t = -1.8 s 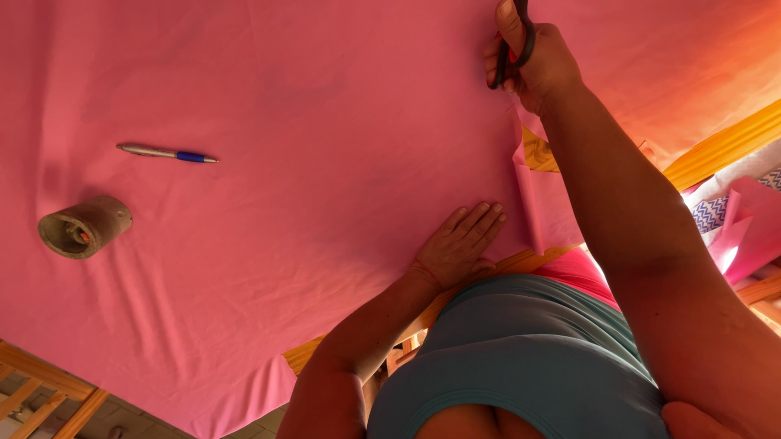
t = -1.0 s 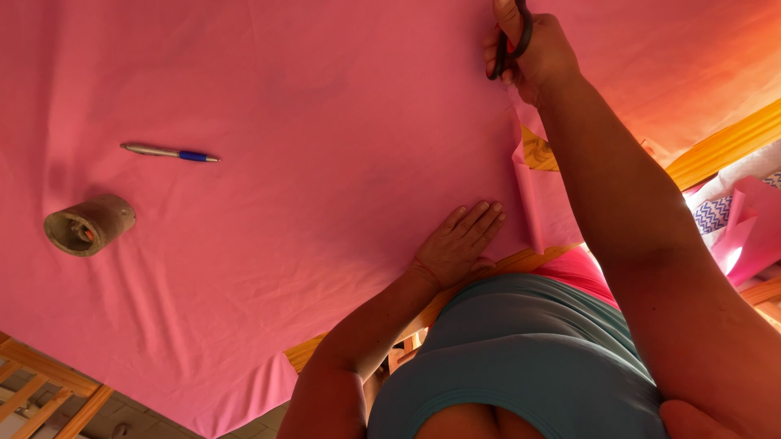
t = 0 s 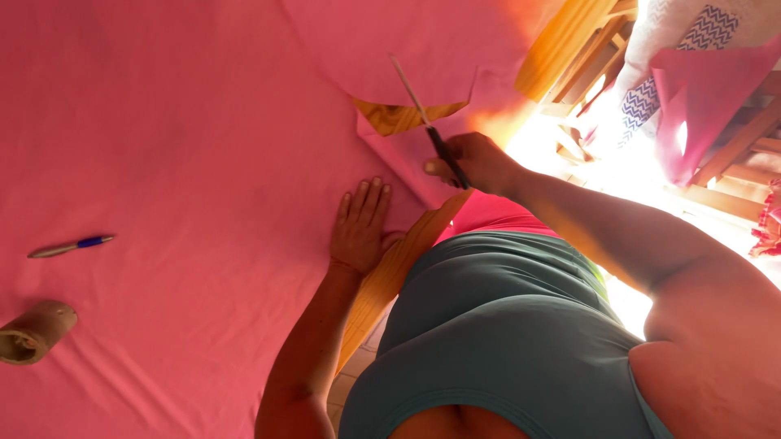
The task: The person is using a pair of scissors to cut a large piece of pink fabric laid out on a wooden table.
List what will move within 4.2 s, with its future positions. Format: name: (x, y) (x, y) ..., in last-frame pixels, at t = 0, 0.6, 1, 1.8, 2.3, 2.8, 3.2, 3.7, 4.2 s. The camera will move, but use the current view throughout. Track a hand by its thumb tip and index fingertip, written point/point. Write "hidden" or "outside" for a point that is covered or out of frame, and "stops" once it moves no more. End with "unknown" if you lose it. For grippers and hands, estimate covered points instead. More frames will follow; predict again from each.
black-handled scissors: (431, 129) outside outside outside outside outside outside outside outside
left hand: (407, 234)/(389, 189) (480, 163)/(429, 116) outside outside outside outside outside outside outside
right hand: (421, 170)/(446, 180) (612, 39)/(631, 42) outside outside outside outside outside outside outside

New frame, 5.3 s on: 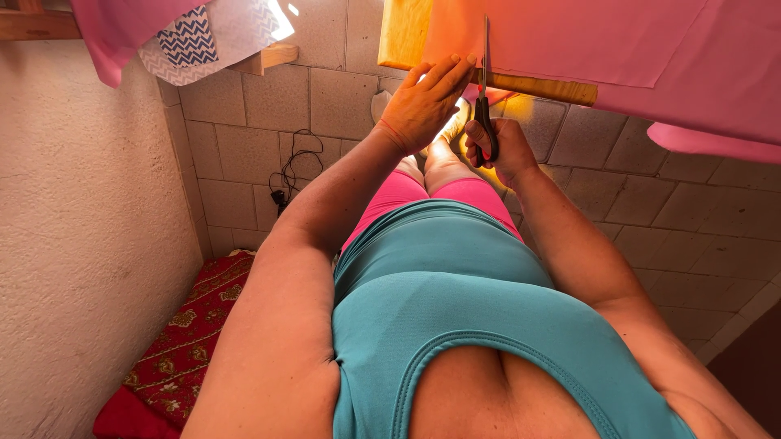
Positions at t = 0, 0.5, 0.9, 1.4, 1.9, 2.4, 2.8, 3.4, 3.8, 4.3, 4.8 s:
black-handled scissors: (482, 94) (483, 81) (486, 68) (489, 55) (493, 37) (495, 19) (495, 6) outside outside outside outside
narrow strip of pink fabric: (456, 30) (460, 28) (463, 26) (463, 22) (465, 15) (466, 9) (464, 5) outside outside outside outside
left hand: (457, 106)/(475, 67) (456, 103)/(476, 70) (454, 102)/(476, 71) (453, 102)/(474, 73) (450, 99)/(474, 75) (457, 106)/(475, 74) (451, 103)/(474, 74) (448, 104)/(473, 74) (451, 96)/(472, 69) (468, 93)/(472, 24) (452, 117)/(485, 31)
right hand: (466, 120)/(469, 145) (470, 103)/(465, 130) (474, 92)/(469, 119) (479, 76)/(473, 108) (482, 59)/(480, 91) (481, 33)/(480, 77) (483, 26)/(481, 61) outside/(486, 41) outside/(487, 26) outside/(488, 45) outside/(482, 30)

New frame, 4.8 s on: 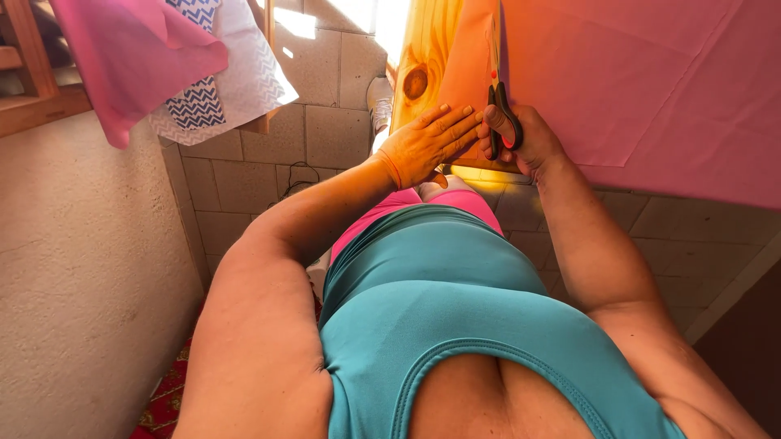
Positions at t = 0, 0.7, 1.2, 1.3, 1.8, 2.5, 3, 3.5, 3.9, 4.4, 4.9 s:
black-handled scissors: (495, 82) (499, 67) (498, 52) (498, 45) (503, 30) (505, 3) outside outside outside outside outside
left hand: (456, 201)/(482, 128) (465, 182)/(485, 128) (464, 181)/(484, 127) (465, 180)/(485, 127) (465, 179)/(486, 128) (463, 181)/(485, 129) (449, 184)/(484, 134) stops
right hand: (483, 99)/(481, 131) (483, 88)/(482, 121) (482, 73)/(483, 107) (484, 68)/(484, 103) (488, 49)/(488, 90) (489, 24)/(491, 67) (494, 14)/(494, 54) outside/(498, 32) outside/(499, 28) outside/(505, 23) outside/(506, 14)

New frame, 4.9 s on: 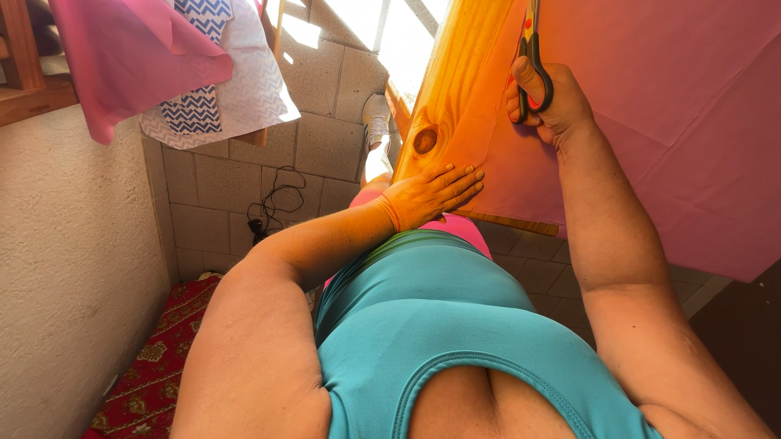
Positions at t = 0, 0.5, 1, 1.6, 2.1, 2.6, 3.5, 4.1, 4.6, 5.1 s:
black-handled scissors: (530, 39) (534, 36) (535, 33) (539, 31) (623, 127) (558, 231) (522, 263) (468, 246) (445, 245) (403, 200)
narrow strip of pink fabric: (491, 77) (491, 77) (491, 77) (491, 77) (471, 120) (486, 84) (518, 141) (510, 76) (490, 143) hidden
left hand: (440, 225)/(481, 187) (441, 226)/(482, 187) (442, 227)/(482, 188) (444, 227)/(483, 187) (432, 203)/(452, 197) (482, 146)/(498, 137) (459, 205)/(530, 178) (464, 183)/(517, 186) (481, 141)/(500, 142) (427, 145)/(480, 183)
right hand: (518, 56)/(513, 86) (526, 50)/(515, 88) (526, 42)/(517, 83) (531, 38)/(522, 79) (599, 144)/(572, 164) (531, 238)/(522, 250) (495, 278)/(500, 286) (443, 245)/(427, 258) (416, 244)/(403, 260) (380, 192)/(363, 192)

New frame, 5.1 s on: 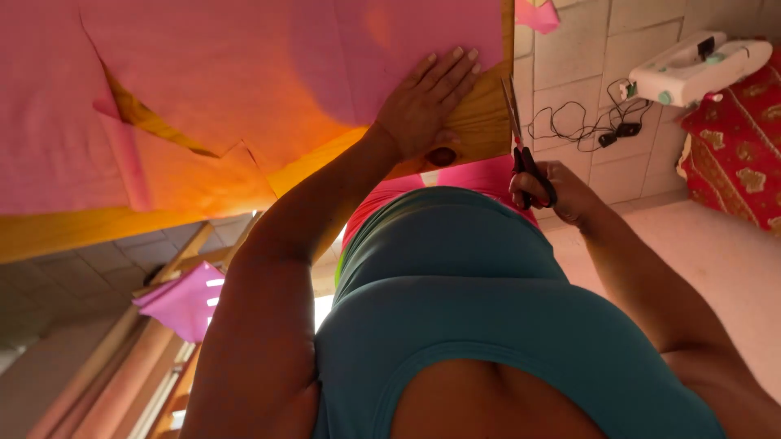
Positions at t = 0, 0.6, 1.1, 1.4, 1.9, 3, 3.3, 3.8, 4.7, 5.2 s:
black-handled scissors: (521, 146) (508, 121) (504, 121) (504, 110) (502, 111) (506, 101) (506, 101) (503, 97) (503, 86) (502, 78)
left hand: (460, 139)/(480, 68) (464, 148)/(487, 80) (465, 148)/(490, 80) (466, 146)/(490, 83) (465, 145)/(489, 79) (463, 142)/(489, 75) stops
right hand: (515, 180)/(518, 196) (495, 154)/(500, 169) (487, 153)/(499, 173) (485, 142)/(496, 162) (486, 142)/(495, 160) (489, 134)/(498, 153) (489, 133)/(498, 151) (485, 130)/(495, 146) (483, 119)/(493, 137) (483, 110)/(493, 130)

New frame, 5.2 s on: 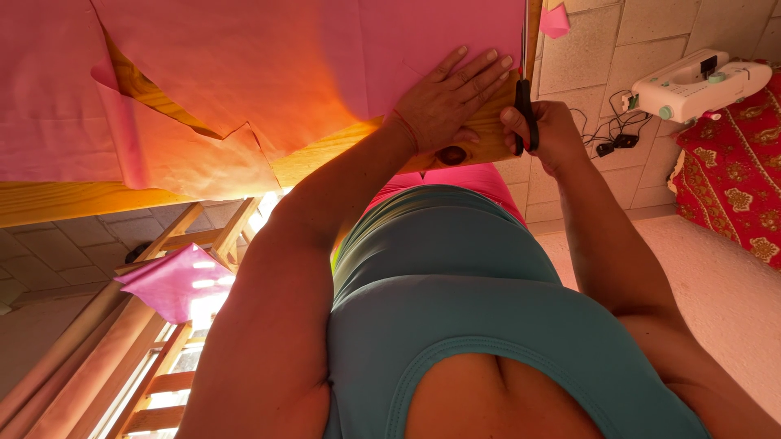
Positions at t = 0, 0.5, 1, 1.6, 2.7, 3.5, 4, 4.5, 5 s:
black-handled scissors: (524, 78) (522, 72) (524, 62) (525, 47) (525, 35) (526, 20) (527, 15) (528, 4) outside
right hand: (501, 109)/(508, 131) (500, 103)/(509, 126) (500, 93)/(509, 118) (499, 79)/(510, 105) (497, 62)/(508, 93) (499, 40)/(506, 70) (500, 30)/(509, 65) (497, 16)/(515, 58) (501, 0)/(516, 40)

